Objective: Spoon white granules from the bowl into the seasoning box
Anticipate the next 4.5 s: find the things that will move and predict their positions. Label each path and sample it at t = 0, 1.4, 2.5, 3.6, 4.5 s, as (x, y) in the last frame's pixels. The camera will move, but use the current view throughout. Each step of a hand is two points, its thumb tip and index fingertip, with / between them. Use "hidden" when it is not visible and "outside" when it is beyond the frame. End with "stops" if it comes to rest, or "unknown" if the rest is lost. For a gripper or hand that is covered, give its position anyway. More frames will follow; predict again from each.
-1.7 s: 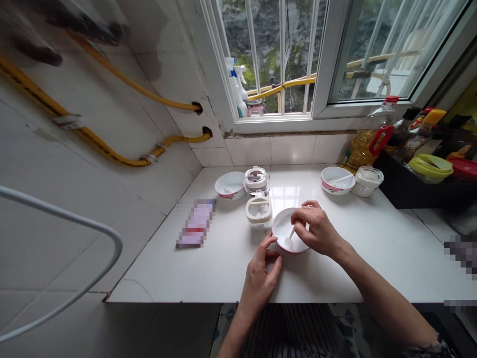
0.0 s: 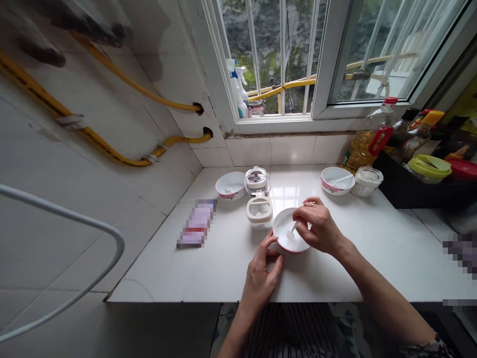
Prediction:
small white plastic spoon: (293, 229) (272, 205) (294, 226) (286, 211) (292, 224)
right hand: (298, 220)/(295, 225) (285, 207)/(276, 210) (304, 212)/(300, 215) (300, 205)/(294, 208) (303, 213)/(298, 215)

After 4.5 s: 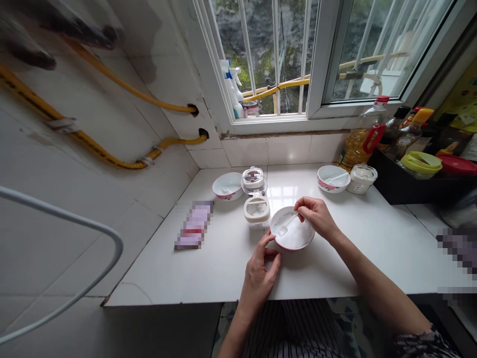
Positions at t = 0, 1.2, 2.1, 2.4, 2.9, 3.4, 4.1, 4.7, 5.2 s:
small white plastic spoon: (289, 223) (289, 216) (283, 223) (291, 232) (286, 229) (289, 222) (266, 208) (289, 219) (286, 224)
right hand: (301, 211)/(295, 214) (301, 209)/(294, 213) (290, 215)/(283, 220) (296, 222)/(290, 228) (291, 220)/(286, 226) (299, 211)/(295, 213) (279, 208)/(270, 213) (297, 211)/(292, 215) (296, 214)/(291, 218)

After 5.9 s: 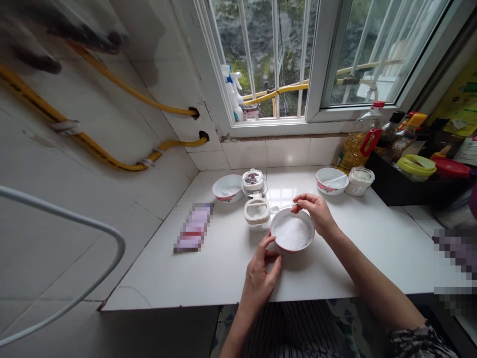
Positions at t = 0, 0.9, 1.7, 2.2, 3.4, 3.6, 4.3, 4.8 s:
small white plastic spoon: (285, 206) (292, 220) (290, 220) (270, 203) (287, 222) (289, 221) (267, 208) (286, 224)
right hand: (296, 201)/(293, 202) (300, 209)/(295, 213) (299, 210)/(295, 211) (281, 203)/(276, 204) (297, 214)/(292, 218) (299, 211)/(295, 214) (281, 209)/(271, 212) (293, 216)/(288, 222)

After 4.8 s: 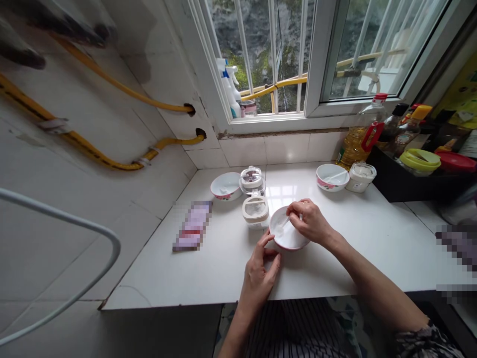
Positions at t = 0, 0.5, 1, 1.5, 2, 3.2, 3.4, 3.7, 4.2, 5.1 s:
small white plastic spoon: (285, 222) (286, 226) (286, 213) (264, 208) (284, 219) (281, 207) (272, 200) (265, 207) (285, 228) (284, 225)
right hand: (292, 213)/(287, 219) (294, 216)/(290, 223) (297, 204)/(293, 206) (279, 210)/(268, 214) (291, 211)/(286, 216) (291, 200)/(287, 202) (285, 196)/(281, 197) (280, 208)/(268, 212) (289, 219)/(286, 226) (291, 216)/(286, 222)

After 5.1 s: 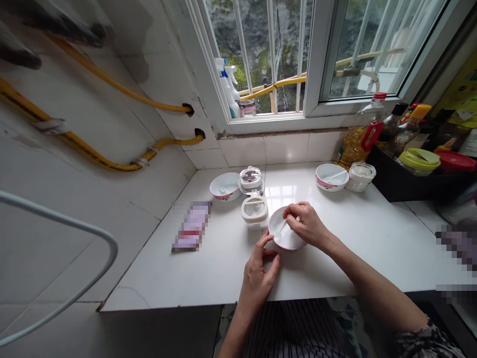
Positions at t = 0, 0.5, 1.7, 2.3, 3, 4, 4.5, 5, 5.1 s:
small white plastic spoon: (283, 226) (287, 220) (283, 221) (288, 225) (288, 225) (287, 224) (267, 201) (285, 219) (285, 222)
right hand: (290, 216)/(286, 223) (297, 210)/(293, 212) (292, 213)/(286, 219) (295, 215)/(288, 222) (297, 213)/(292, 217) (297, 211)/(293, 215) (279, 202)/(273, 203) (292, 210)/(286, 215) (289, 215)/(285, 219)

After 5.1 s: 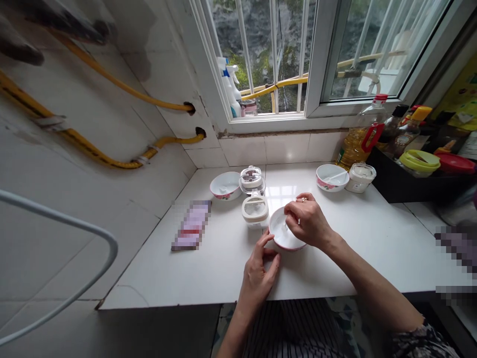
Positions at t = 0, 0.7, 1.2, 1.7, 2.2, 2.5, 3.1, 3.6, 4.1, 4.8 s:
small white plastic spoon: (285, 222) (285, 224) (285, 223) (288, 219) (263, 209) (273, 202) (298, 224) (296, 221) (288, 205) (288, 209)
right hand: (290, 214)/(286, 219) (292, 212)/(287, 219) (293, 213)/(289, 220) (299, 208)/(294, 212) (277, 208)/(267, 212) (288, 200)/(282, 202) (305, 214)/(300, 221) (305, 208)/(301, 213) (300, 195)/(297, 198) (301, 200)/(296, 206)

